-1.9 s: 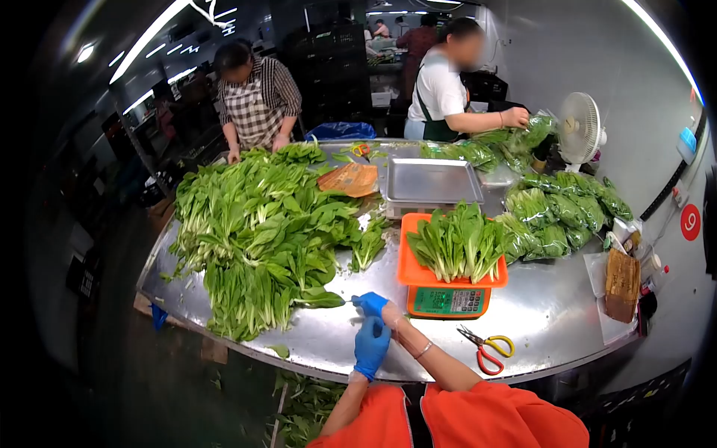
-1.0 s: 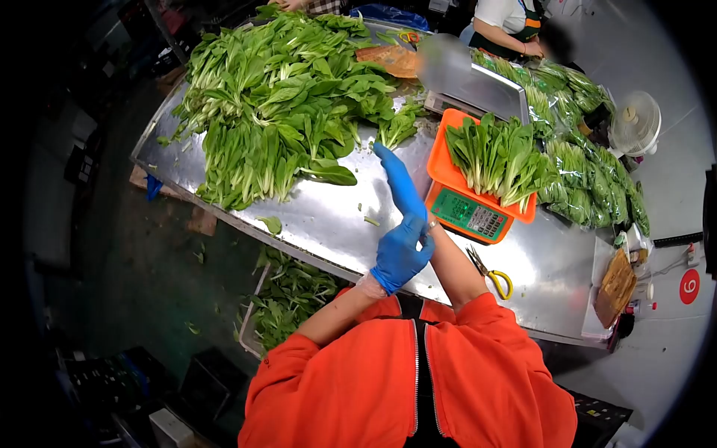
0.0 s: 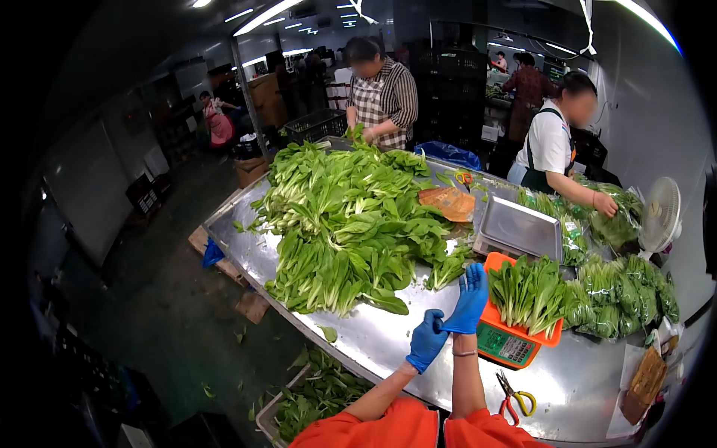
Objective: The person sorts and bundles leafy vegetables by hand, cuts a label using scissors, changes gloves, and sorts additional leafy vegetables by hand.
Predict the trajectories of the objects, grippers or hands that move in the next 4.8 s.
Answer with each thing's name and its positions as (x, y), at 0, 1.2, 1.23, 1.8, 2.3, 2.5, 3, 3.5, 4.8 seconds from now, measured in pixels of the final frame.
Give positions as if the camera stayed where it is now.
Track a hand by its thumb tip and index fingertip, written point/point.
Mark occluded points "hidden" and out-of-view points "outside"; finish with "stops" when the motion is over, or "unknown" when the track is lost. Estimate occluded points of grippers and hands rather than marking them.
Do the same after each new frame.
small bok choy sprig: hidden hidden hidden hidden (347, 291) (357, 298) (384, 314) (388, 322) (372, 338)
left hand: (446, 324)/(440, 315) (446, 345)/(446, 338) (448, 347)/(449, 341) (374, 321)/(366, 314) (353, 303)/(350, 300) (362, 304)/(366, 299) (374, 327)/(380, 321) (356, 327)/(349, 324) (318, 285)/(309, 275)
right hand: (483, 276)/(477, 264) (418, 303)/(421, 298) (414, 305)/(417, 299) (472, 288)/(461, 284) (353, 393)/(345, 374) (369, 400)/(356, 380) (394, 327)/(391, 328) (399, 332)/(403, 317) (330, 291)/(337, 288)

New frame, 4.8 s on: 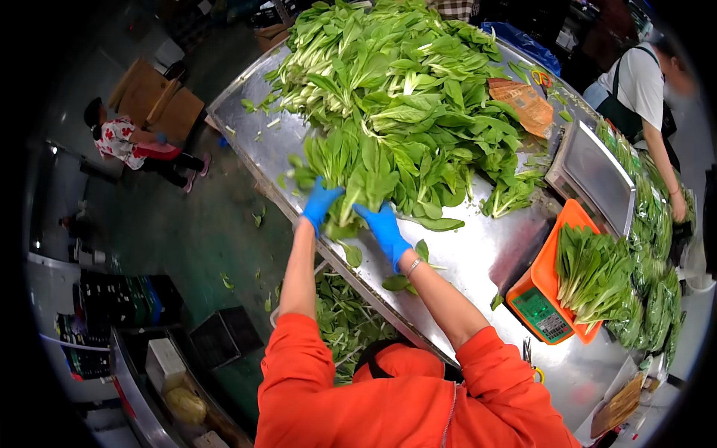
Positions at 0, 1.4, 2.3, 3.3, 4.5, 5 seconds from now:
bunch of bok choy: hidden hidden (418, 263) (402, 255) (400, 241) (420, 244)
handful of leafy greens: (347, 179) (462, 257) stops
heap of loose leaves: hidden (463, 314) (472, 333) stops
left hand: (343, 188)/(333, 173) (434, 307)/(437, 282) (445, 281)/(451, 263) (431, 266)/(440, 259) (421, 259)/(423, 248) (434, 271)/(434, 253)
right hand: (358, 206)/(368, 197) (492, 266)/(497, 245) (455, 286)/(451, 281) (504, 257)/(493, 257) (447, 327)/(451, 323) (450, 302)/(442, 309)

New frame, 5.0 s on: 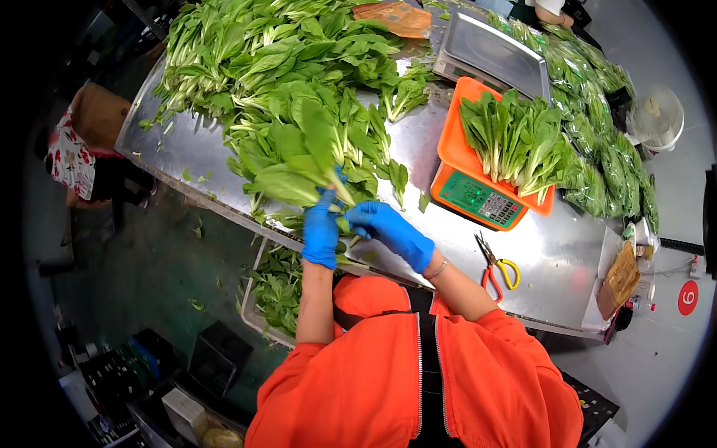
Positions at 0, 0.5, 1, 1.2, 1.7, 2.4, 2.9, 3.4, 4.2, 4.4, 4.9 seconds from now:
bunch of bok choy: (305, 166) (298, 180) (322, 184) (319, 188) (309, 190) (326, 180) (317, 186) (328, 179) (312, 183) stops
left hand: (327, 186)/(325, 171) (322, 191)/(327, 177) (358, 195)/(357, 190) (352, 196)/(354, 194) (347, 195)/(348, 196) (363, 193)/(360, 191) (352, 196)/(353, 192) (353, 194)/(357, 201) (345, 190)/(349, 183) (346, 192)/(350, 178) (338, 193)/(343, 182)
right hand: (355, 211)/(353, 221) (405, 192)/(405, 192) (379, 198)/(382, 191) (364, 204)/(367, 194) (378, 167)/(388, 159) (394, 168)/(388, 162) (368, 197)/(370, 190) (367, 196)/(372, 188) (364, 198)/(365, 190) (361, 200)/(363, 187) (359, 204)/(359, 190)

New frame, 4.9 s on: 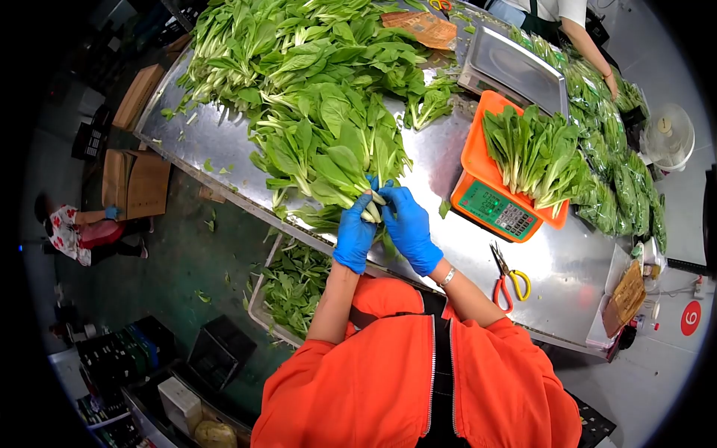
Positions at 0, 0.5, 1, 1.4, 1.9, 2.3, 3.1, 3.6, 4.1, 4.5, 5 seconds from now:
bunch of bok choy: (343, 179) (357, 176) (359, 175) (353, 177) (349, 175) (352, 175) (336, 176) (248, 220) (288, 213) (278, 210) (297, 202)
heap of loose leaves: hidden hidden hidden hidden hidden hidden hidden (351, 223) (374, 248) stops
left hand: (363, 194)/(369, 184) (373, 198)/(381, 188) (375, 195)/(382, 191) (374, 195)/(378, 201) (375, 193)/(374, 188) (373, 191)/(378, 186) (353, 194)/(366, 190) (270, 216)/(273, 205) (312, 215)/(318, 205) (309, 212)/(313, 204) (329, 210)/(331, 200)
right hand: (384, 206)/(386, 192) (395, 188)/(397, 180) (394, 193)/(399, 182) (385, 203)/(390, 194) (388, 202)/(393, 195) (388, 206)/(392, 199) (364, 219)/(364, 200) (368, 245)/(363, 222) (338, 195)/(352, 191) (353, 206)/(356, 207) (347, 218)/(346, 219)

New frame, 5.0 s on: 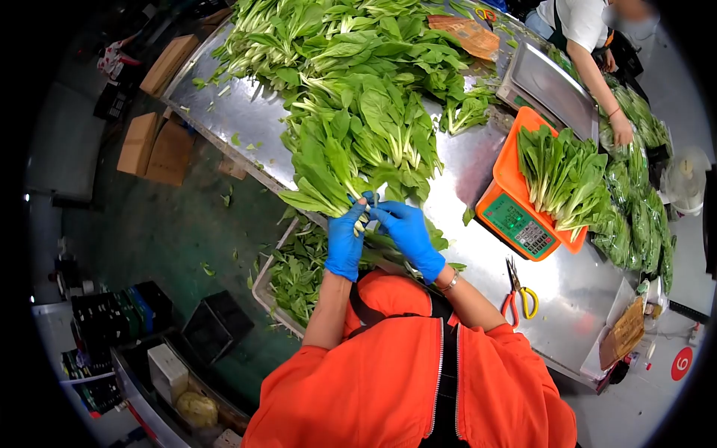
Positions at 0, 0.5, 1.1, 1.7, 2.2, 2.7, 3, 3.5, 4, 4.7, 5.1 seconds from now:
bunch of bok choy: (327, 188) (287, 193) (319, 178) (307, 193) (333, 176) (333, 166) (344, 165) (336, 172) (334, 170) (331, 173) (320, 176)
bok choy head: hidden hidden hidden hidden hidden hidden hidden hidden hidden (406, 133) (423, 148)
left hand: (358, 201)/(361, 191) (304, 202)/(312, 192) (355, 192)/(356, 186) (336, 199)/(345, 198) (378, 192)/(376, 183) (366, 186)/(367, 181) (374, 198)/(382, 181) (377, 199)/(384, 185) (360, 193)/(368, 183) (360, 190)/(362, 182) (352, 193)/(355, 186)
right hand: (375, 211)/(374, 212) (383, 178)/(390, 167) (392, 188)/(387, 183) (393, 160)/(407, 148) (411, 181)/(417, 171) (408, 212)/(413, 208) (412, 227)/(416, 219) (390, 210)/(394, 197) (401, 206)/(401, 200) (413, 160)/(426, 153) (446, 166)/(446, 160)

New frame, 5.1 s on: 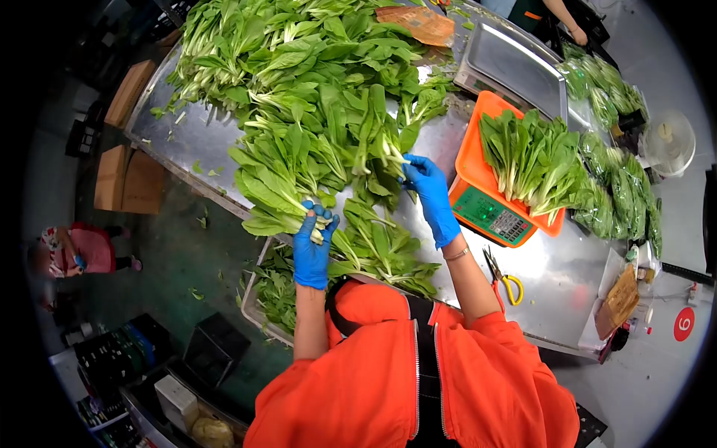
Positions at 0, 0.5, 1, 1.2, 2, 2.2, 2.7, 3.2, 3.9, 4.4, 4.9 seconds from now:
bunch of bok choy: (276, 199) (285, 196) (287, 200) (279, 197) (269, 203) (268, 204) (266, 207) (250, 211) (261, 209) (303, 197) (308, 197)
bok choy head: (379, 151) (398, 171) (415, 152) (407, 161) (365, 263) stops
broad green leaf: hidden hidden hidden hidden hidden hidden hidden hidden (424, 180) (412, 163) (352, 172)
left hand: (310, 212)/(312, 204) (321, 211)/(322, 204) (325, 213)/(323, 205) (318, 214)/(315, 205) (301, 215)/(302, 206) (301, 213)/(302, 204) (298, 217)/(299, 208) (281, 219)/(281, 211) (291, 219)/(291, 209) (338, 217)/(341, 206) (354, 218)/(353, 209)
right hand: (405, 167)/(404, 160) (426, 184)/(430, 167) (415, 197)/(416, 180) (413, 209)/(411, 187) (406, 221)/(408, 207) (416, 213)/(414, 197) (412, 181)/(429, 158) (412, 214)/(405, 203) (423, 200)/(414, 200) (411, 178)/(397, 179) (367, 206)/(375, 194)

